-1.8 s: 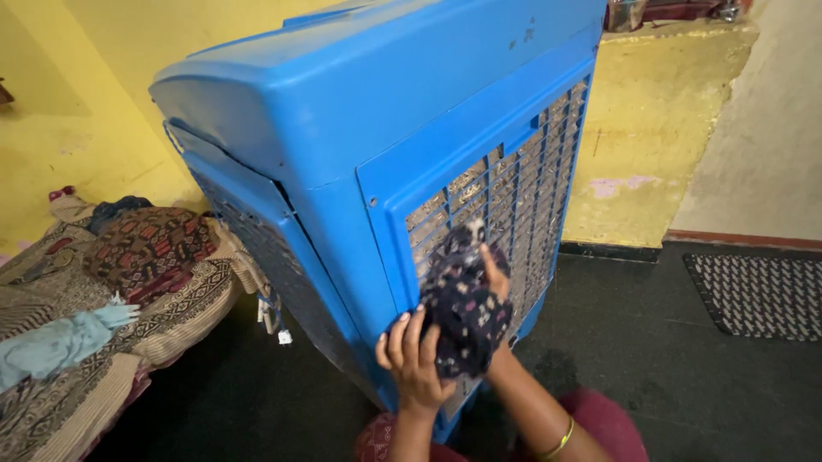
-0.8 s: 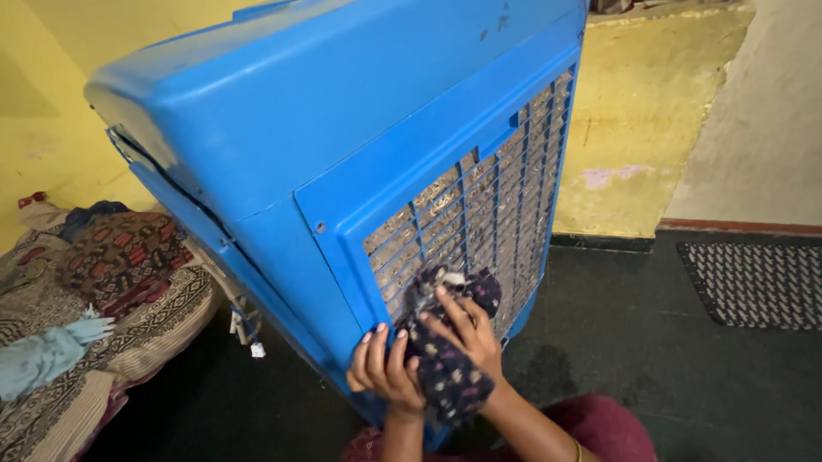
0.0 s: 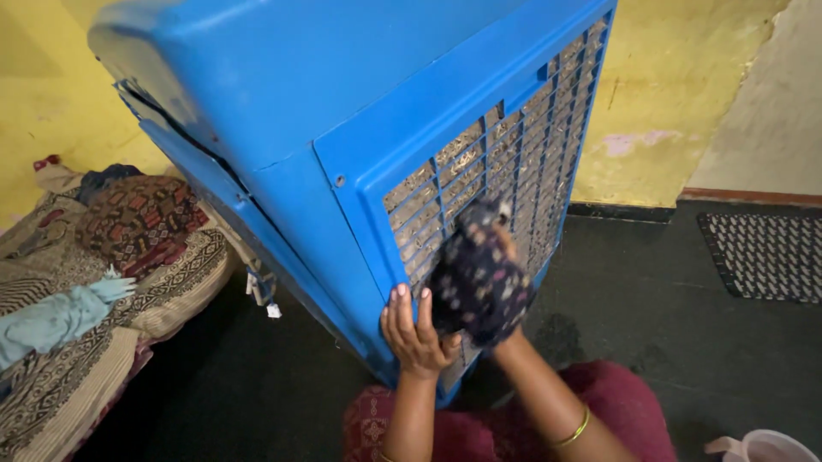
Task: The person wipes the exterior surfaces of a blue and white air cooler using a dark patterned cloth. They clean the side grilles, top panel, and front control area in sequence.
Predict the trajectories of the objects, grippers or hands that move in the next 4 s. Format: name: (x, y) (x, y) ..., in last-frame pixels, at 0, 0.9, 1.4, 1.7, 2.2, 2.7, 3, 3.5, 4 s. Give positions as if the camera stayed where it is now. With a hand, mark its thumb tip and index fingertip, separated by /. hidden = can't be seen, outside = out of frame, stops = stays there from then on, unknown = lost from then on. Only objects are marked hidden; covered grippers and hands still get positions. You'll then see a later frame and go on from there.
dark patterned cloth: (480, 276) (472, 273) (474, 262) (503, 250) (492, 229) (569, 184) (541, 167) (573, 157) (543, 163)
left hand: (455, 333)/(423, 289) (447, 314)/(437, 278) (445, 306)/(440, 279) (452, 311)/(447, 284) (514, 298)/(504, 256) (521, 246)/(520, 217) (525, 229)/(513, 190) (529, 218)/(512, 201) (528, 216)/(514, 215)
right hand: (467, 259)/(478, 231) (468, 302)/(493, 251) (459, 303)/(488, 253) (501, 258)/(537, 219) (490, 259)/(516, 225) (568, 188)/(614, 175) (534, 162)/(571, 138) (584, 158)/(611, 137) (548, 186)/(567, 151)

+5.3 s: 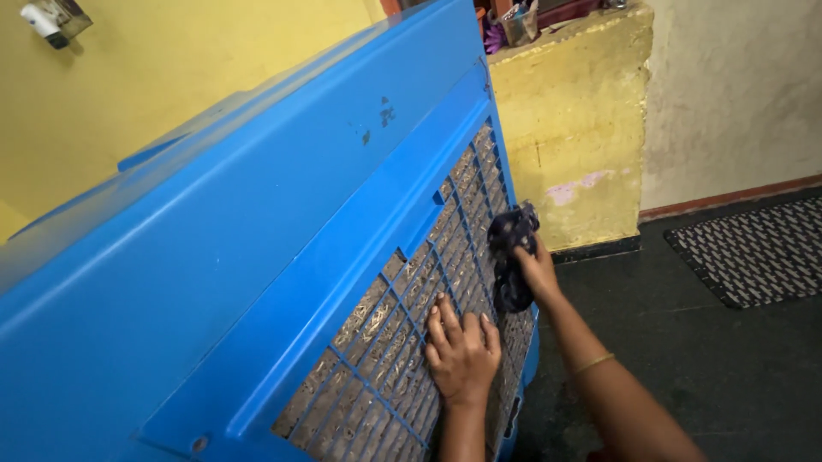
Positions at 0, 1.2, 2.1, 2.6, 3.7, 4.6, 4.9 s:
dark patterned cloth: (512, 254) (507, 280) (524, 289) (518, 302) (509, 337) (461, 458) outside
left hand: (478, 314)/(465, 321) (488, 312)/(462, 317) (516, 378)/(503, 342) (514, 375)/(504, 341) (523, 406)/(501, 379) outside outside
right hand: (515, 249)/(521, 232) (508, 282)/(518, 261) (531, 287)/(539, 268) (522, 309)/(529, 290) (508, 349)/(510, 332) (473, 456)/(474, 439) (425, 457)/(442, 396)

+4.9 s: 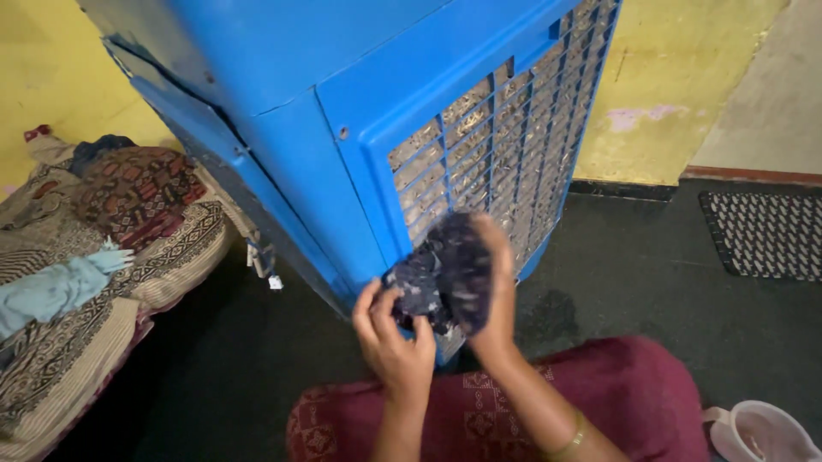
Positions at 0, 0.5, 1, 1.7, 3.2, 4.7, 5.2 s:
dark patterned cloth: (443, 276) (439, 316) (447, 332) (388, 269) (384, 254) (370, 221) (261, 185)
blue and white air cooler: (366, 141) (366, 141) (366, 141) (366, 141) (366, 141) (366, 141) (393, 123)
left hand: (411, 316)/(402, 298) (427, 340)/(413, 329) (414, 354)/(414, 334) (381, 282)/(359, 263) (359, 268)/(342, 258) (300, 265)/(302, 244) (289, 187)/(256, 169)
right hand: (456, 271)/(485, 229) (435, 328)/(436, 297) (463, 329)/(483, 296) (372, 281)/(393, 222) (372, 266)/(386, 240) (404, 198)/(423, 156) (294, 206)/(297, 110)

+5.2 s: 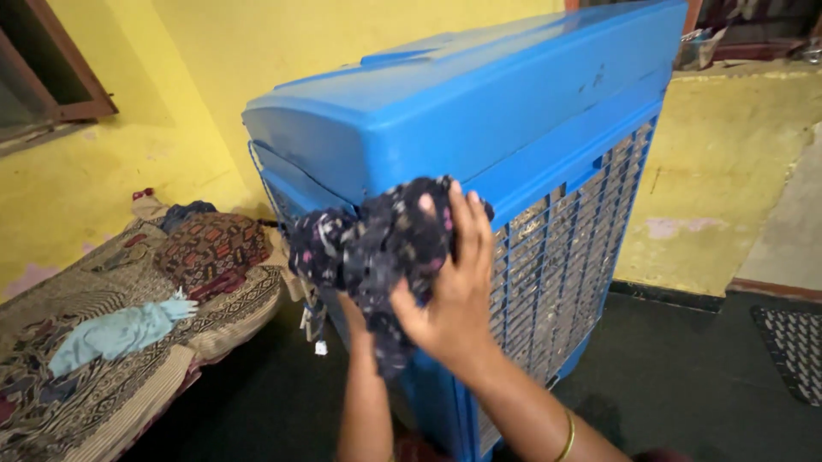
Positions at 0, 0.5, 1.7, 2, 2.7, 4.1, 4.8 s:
dark patterned cloth: (383, 257) (455, 259) (591, 224) (605, 220) (665, 244) outside outside
blue and white air cooler: (456, 212) (461, 212) (511, 219) (517, 229) (577, 232) (606, 262) (654, 136)
left hand: (367, 258)/(342, 240) (434, 263)/(396, 242) (350, 216)/(320, 206) (297, 225)/(322, 225) (463, 307)/(415, 279) (499, 207)/(479, 158) outside
right hand: (400, 275)/(423, 206) (456, 272)/(486, 229) (526, 238)/(604, 198) (541, 233)/(609, 199) (570, 213)/(640, 183) (715, 355)/outside outside

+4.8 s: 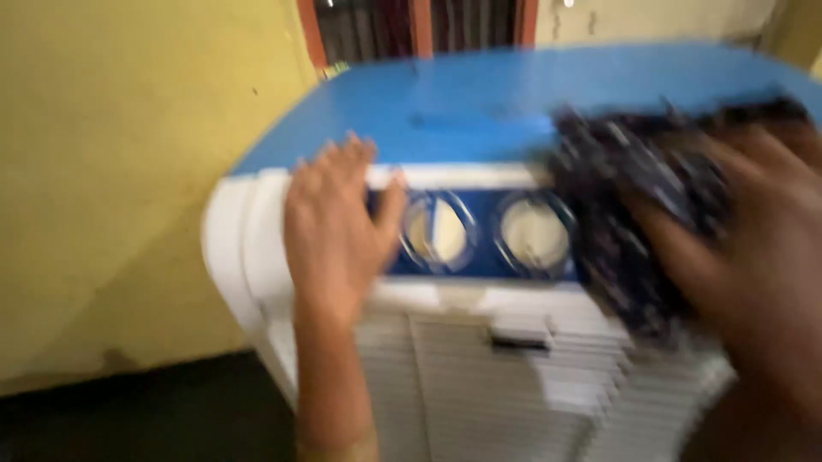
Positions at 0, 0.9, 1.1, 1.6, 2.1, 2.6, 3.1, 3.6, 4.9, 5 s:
dark patterned cloth: (655, 205) (497, 134) (457, 180) (482, 192) (511, 200) (468, 188) (459, 183) (453, 167) (429, 182) (426, 179)
blue and white air cooler: (507, 250) (507, 250) (507, 250) (565, 250) (568, 250) (557, 243) stops
left hand: (398, 173)/(364, 140) (409, 247)/(392, 228) (409, 226)/(398, 216) (385, 207)/(339, 191) (399, 234)/(345, 215) (475, 187)/(463, 160) (448, 165)/(443, 154) (444, 157)/(439, 145) (423, 173)/(396, 159) (422, 173)/(396, 157)
right hand: (629, 202)/(657, 144) (487, 152)/(496, 102) (478, 169)/(498, 138) (494, 187)/(535, 157) (536, 175)/(561, 147) (487, 197)/(490, 160) (454, 168)/(452, 142) (452, 162)/(452, 143) (432, 166)/(445, 144) (432, 162)/(448, 144)

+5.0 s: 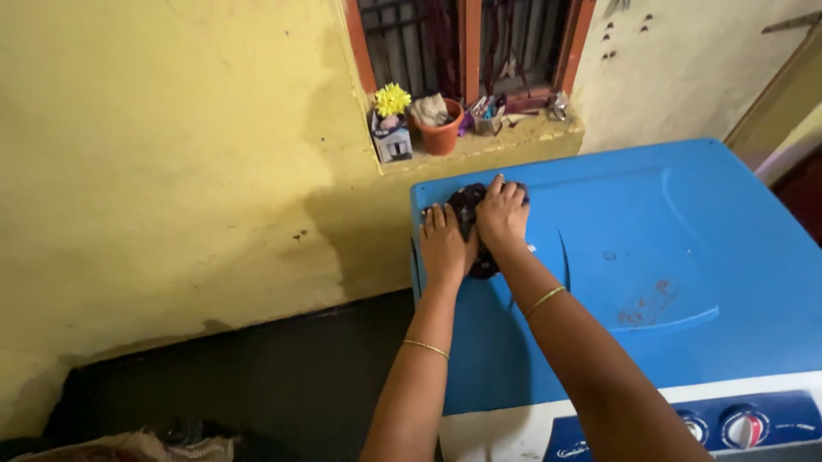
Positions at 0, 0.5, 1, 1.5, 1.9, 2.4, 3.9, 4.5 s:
dark patterned cloth: (478, 228) (466, 253) (466, 212) (483, 201) (485, 193) (482, 194) (571, 197) (683, 182)
left hand: (475, 228)/(445, 206) (431, 249)/(426, 239) (433, 217)/(416, 208) (440, 221)/(411, 221) (431, 216)/(410, 217) (450, 209)/(414, 202) (521, 217)/(495, 196) (568, 227)/(529, 199)
right hand: (482, 207)/(498, 181) (466, 231)/(447, 208) (430, 225)/(425, 198) (471, 207)/(472, 173) (453, 192)/(467, 163) (478, 192)/(471, 166) (556, 196)/(560, 168) (666, 176)/(681, 150)

